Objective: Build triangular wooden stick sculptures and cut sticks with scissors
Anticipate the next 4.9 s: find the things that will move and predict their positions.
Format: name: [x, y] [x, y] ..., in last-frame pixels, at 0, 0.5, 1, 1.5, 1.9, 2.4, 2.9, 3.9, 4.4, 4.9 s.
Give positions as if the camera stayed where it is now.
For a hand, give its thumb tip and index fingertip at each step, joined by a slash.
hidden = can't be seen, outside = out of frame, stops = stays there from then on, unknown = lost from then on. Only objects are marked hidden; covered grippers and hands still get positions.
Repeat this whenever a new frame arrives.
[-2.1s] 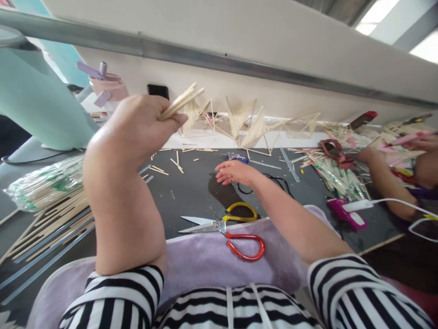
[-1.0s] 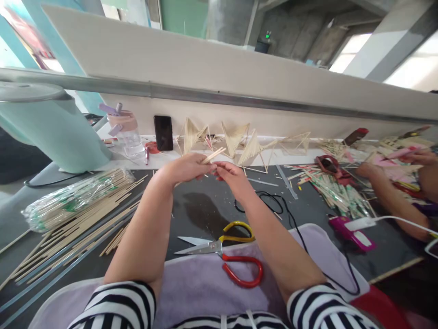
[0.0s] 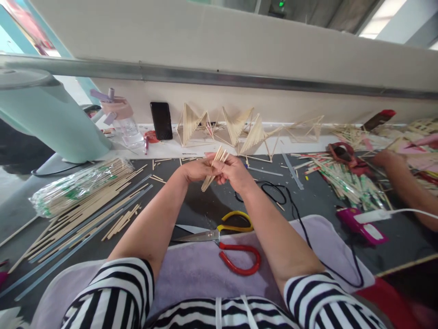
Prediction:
bunch of wooden sticks: [214, 169] [235, 155] [234, 155] [232, 157] [207, 176] [194, 173] [202, 176] [184, 182] stops
left hand: [224, 174]/[224, 178] [219, 176]/[222, 180] [217, 173]/[221, 177] [216, 178]/[213, 180] [200, 194]/[196, 196] [189, 192]/[185, 196] [192, 196]/[189, 200] [181, 200]/[178, 199] [180, 200]/[179, 200] [184, 202]/[179, 202]
right hand: [213, 162]/[208, 159] [237, 142]/[228, 147] [229, 147]/[223, 149] [221, 154]/[218, 152] [202, 178]/[199, 172] [198, 188]/[197, 183] [199, 179]/[199, 181] [196, 202]/[201, 202] [197, 201]/[200, 207] [206, 200]/[208, 204]

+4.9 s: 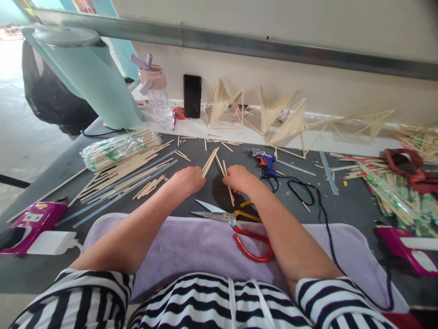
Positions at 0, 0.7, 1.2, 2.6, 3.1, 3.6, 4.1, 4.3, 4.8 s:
bunch of wooden sticks: [208, 164] [214, 166] [224, 167] [207, 193] stops
long wooden stick: hidden hidden hidden [202, 150] [192, 143] [197, 144] stops
short wooden stick: hidden hidden hidden [209, 157] [200, 152] [204, 157] stops
left hand: [204, 180]/[199, 179] [216, 182]/[208, 176] [219, 186]/[215, 177] [209, 146]/[206, 151] [199, 139]/[198, 144] [206, 147]/[209, 148] [204, 143]/[205, 149] [205, 144]/[205, 149] [207, 147]/[206, 150]
right hand: [225, 182]/[226, 187] [234, 174]/[234, 175] [231, 175]/[231, 176] [215, 172]/[215, 177] [214, 176]/[208, 178] [210, 181]/[214, 187] [213, 180]/[205, 180] [211, 185]/[203, 181] [212, 184]/[206, 184]

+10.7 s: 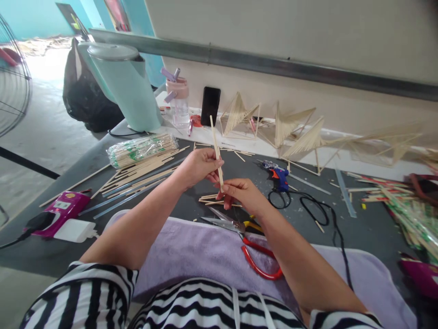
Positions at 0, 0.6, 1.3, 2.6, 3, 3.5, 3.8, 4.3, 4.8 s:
scissors with red and yellow handles: [242, 229] [242, 229] [242, 229] [243, 231] [278, 210] [298, 175] [275, 161] [248, 168] [249, 171]
long wooden stick: [217, 154] [211, 161] [209, 162] [208, 156] [205, 155] [209, 152] [209, 148] [217, 149] [222, 153]
short wooden stick: [220, 169] [214, 166] [212, 170] [203, 183] [190, 180] hidden hidden hidden hidden
left hand: [227, 163]/[222, 165] [213, 143]/[218, 144] [210, 140]/[215, 151] [223, 138]/[222, 150] [220, 142]/[221, 154] [223, 146]/[225, 159] [220, 143]/[223, 154] [226, 153]/[220, 164] [229, 158]/[220, 169]
right hand: [222, 188]/[216, 191] [215, 188]/[215, 198] [213, 191]/[215, 203] [259, 228]/[250, 225] [283, 212]/[281, 203] [276, 196]/[268, 163] [253, 172]/[260, 147] [252, 183]/[239, 163] [252, 184]/[236, 162]

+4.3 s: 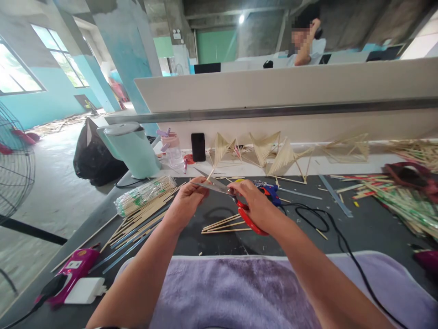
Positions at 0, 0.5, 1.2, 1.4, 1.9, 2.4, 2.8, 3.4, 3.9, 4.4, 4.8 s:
scissors with red and yellow handles: [233, 194] [234, 195] [235, 196] [235, 197] [237, 200] [237, 203] [238, 203] [256, 187] [250, 193] [240, 201] [240, 199]
long wooden stick: [204, 185] [209, 187] [211, 188] [212, 189] [212, 193] [212, 195] [209, 200] [220, 191] [218, 193] [213, 201] [212, 198]
left hand: [211, 186]/[209, 195] [214, 189]/[210, 199] [216, 192]/[214, 199] [215, 192]/[217, 198] [217, 195]/[217, 203] [217, 197]/[216, 206] [215, 199]/[217, 206] [212, 218]/[210, 218] [207, 194]/[210, 193] [218, 198]/[221, 207] [220, 195]/[220, 202]
right hand: [242, 205]/[227, 191] [242, 206]/[224, 190] [244, 207]/[226, 193] [245, 207]/[226, 193] [245, 209]/[228, 194] [244, 212]/[228, 197] [244, 212]/[228, 198] [261, 197]/[248, 183] [256, 202]/[240, 188] [248, 210]/[231, 196] [248, 208]/[230, 196]

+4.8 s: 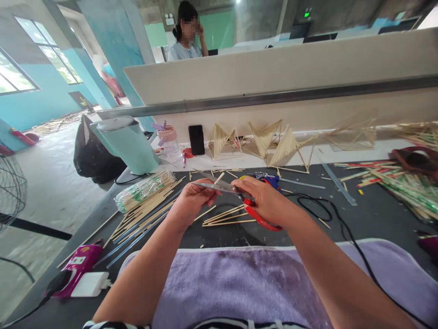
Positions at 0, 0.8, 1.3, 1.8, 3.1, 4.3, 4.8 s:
left hand: [218, 188]/[219, 196] [215, 185]/[216, 192] [215, 186]/[215, 192] [208, 190]/[212, 194] [210, 189]/[212, 196] [216, 185]/[217, 192] [212, 188]/[215, 196]

